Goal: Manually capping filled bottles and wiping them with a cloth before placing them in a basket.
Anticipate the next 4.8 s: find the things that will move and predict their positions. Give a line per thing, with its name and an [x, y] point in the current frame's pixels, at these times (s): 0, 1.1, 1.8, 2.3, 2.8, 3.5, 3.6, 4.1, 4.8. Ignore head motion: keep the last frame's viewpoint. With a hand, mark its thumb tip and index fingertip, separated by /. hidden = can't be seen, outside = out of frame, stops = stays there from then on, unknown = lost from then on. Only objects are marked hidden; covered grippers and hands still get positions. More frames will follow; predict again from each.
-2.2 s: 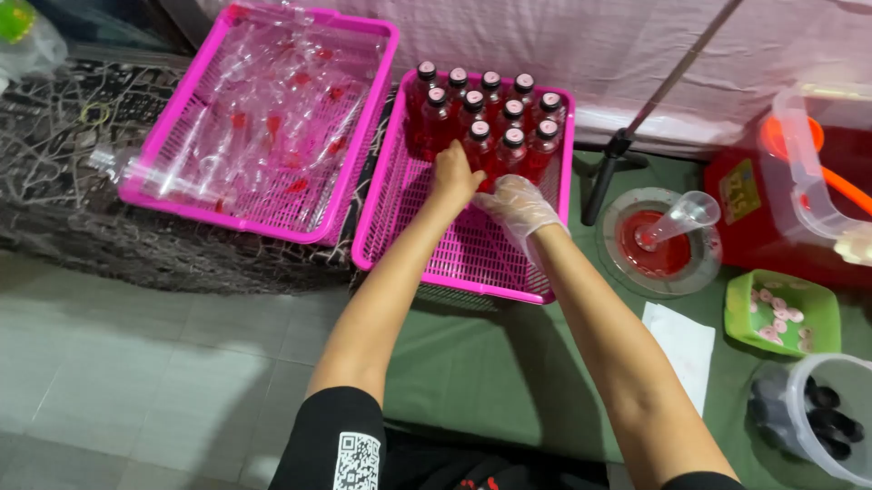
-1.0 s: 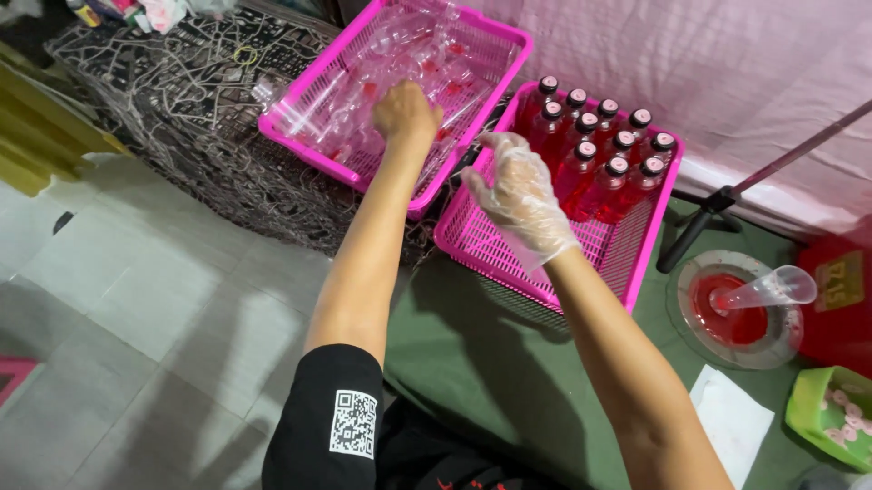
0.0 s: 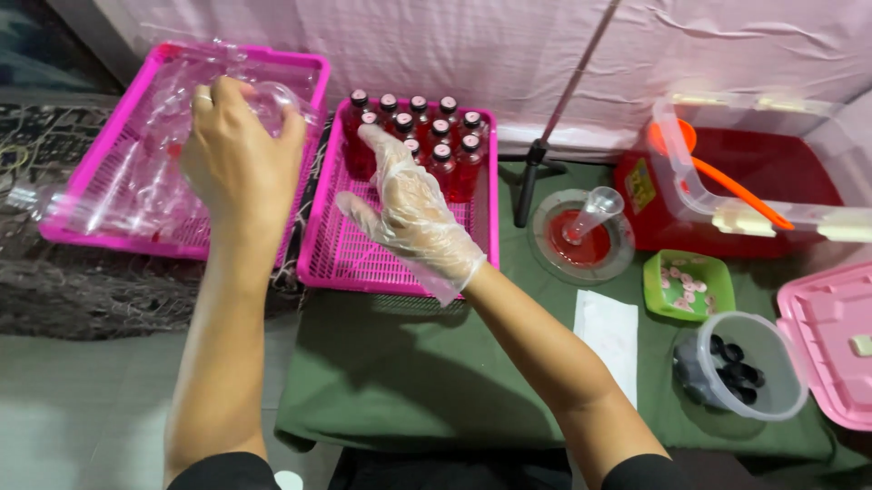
empty clear plastic bottle: [270, 109] [602, 264] [543, 255] [538, 244] stops
orange plastic ladle: [711, 171] [711, 171] [711, 171] [711, 171] [737, 153] [750, 145] [750, 146] [760, 154] [801, 159]
left hand: [281, 102]/[247, 99] [616, 289]/[591, 238] [559, 268]/[535, 236] [552, 260]/[526, 228] stops
right hand: [341, 201]/[368, 129] [565, 278]/[599, 245] [756, 226]/[804, 243] [745, 190]/[809, 220] [753, 141]/[743, 184] [761, 133]/[727, 155] [760, 136]/[736, 142] [761, 142]/[726, 159] [822, 149]/[808, 148]

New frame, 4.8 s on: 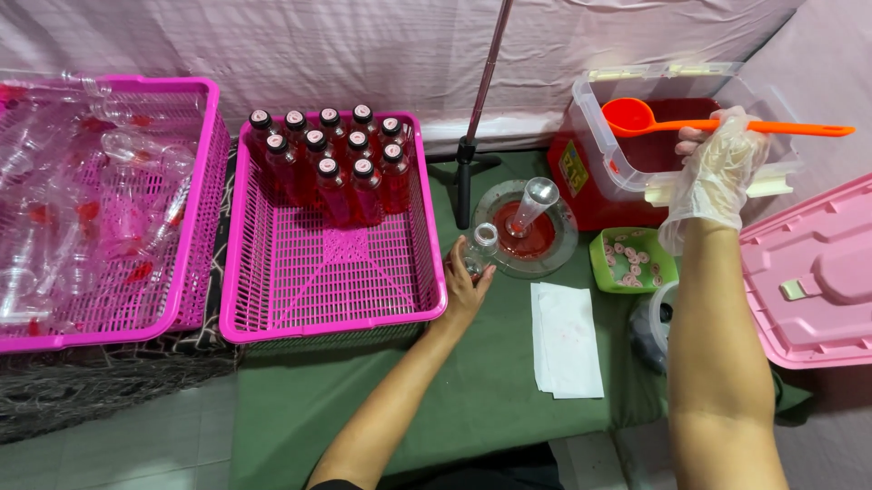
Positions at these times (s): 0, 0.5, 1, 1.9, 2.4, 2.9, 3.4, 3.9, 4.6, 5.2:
orange plastic ladle: [711, 125] [729, 127] [740, 123] [708, 139] [703, 145] [704, 146] [704, 147] [726, 141] [735, 128] [731, 133]
right hand: [728, 119]/[716, 120] [742, 125]/[732, 129] [760, 119]/[752, 119] [723, 132]/[718, 136] [714, 143]/[711, 148] [718, 141]/[712, 141] [716, 141]/[709, 142] [743, 140]/[732, 137] [769, 121]/[752, 124] [759, 126]/[751, 129]

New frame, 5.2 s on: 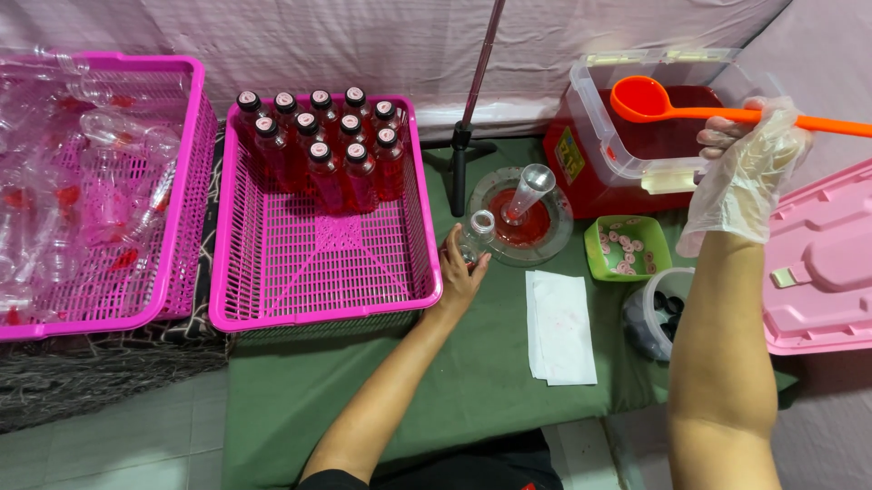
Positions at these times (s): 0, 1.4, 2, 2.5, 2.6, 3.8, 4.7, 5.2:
orange plastic ladle: [733, 116] [676, 168] [667, 176] [655, 182] [655, 182] [647, 185] [639, 186] [629, 193]
right hand: [761, 109]/[753, 112] [695, 157]/[669, 154] [684, 162]/[662, 164] [674, 168]/[650, 170] [673, 169]/[650, 170] [664, 177]/[643, 171] [651, 183]/[639, 173] [618, 199]/[639, 180]

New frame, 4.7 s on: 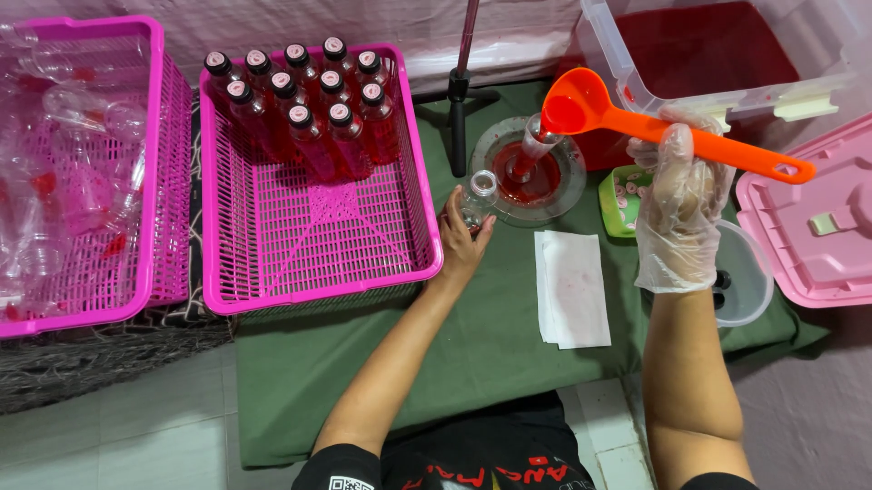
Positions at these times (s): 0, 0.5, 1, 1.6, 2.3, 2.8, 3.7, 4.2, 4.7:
orange plastic ladle: [662, 132] [650, 141] [634, 154] [643, 146] [647, 144] [737, 77] [702, 75] [750, 67] [764, 61]
right hand: [677, 127]/[663, 115] [636, 149]/[662, 124] [636, 162]/[638, 161] [659, 159]/[646, 141] [659, 161]/[649, 158] [780, 87]/[766, 72] [693, 68]/[695, 65] [777, 52]/[744, 57] [814, 51]/[795, 49]

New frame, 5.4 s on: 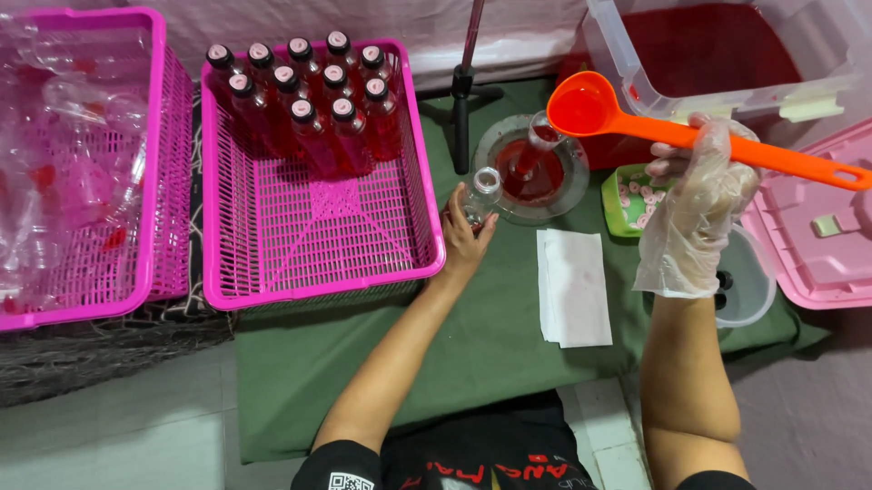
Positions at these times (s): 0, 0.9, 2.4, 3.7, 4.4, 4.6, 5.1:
orange plastic ladle: [691, 137] [665, 143] [666, 139] [702, 82] [673, 69] [671, 70] [669, 60]
right hand: [719, 124]/[694, 122] [681, 134]/[669, 125] [680, 131]/[667, 120] [728, 80]/[721, 122] [727, 87]/[715, 134] [754, 107]/[750, 107] [686, 119]/[671, 104]

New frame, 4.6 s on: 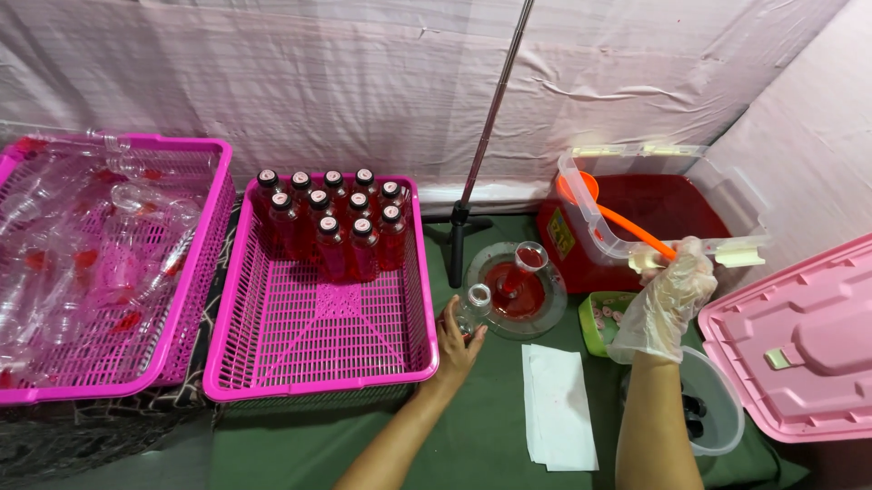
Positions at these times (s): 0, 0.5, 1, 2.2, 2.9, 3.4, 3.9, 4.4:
right hand: [692, 257]/[689, 257] [640, 262]/[628, 250] [529, 253]/[569, 214] [519, 270]/[524, 253] [501, 272]/[516, 252] [507, 276]/[516, 253] [505, 279]/[512, 262] [505, 262]/[514, 256]

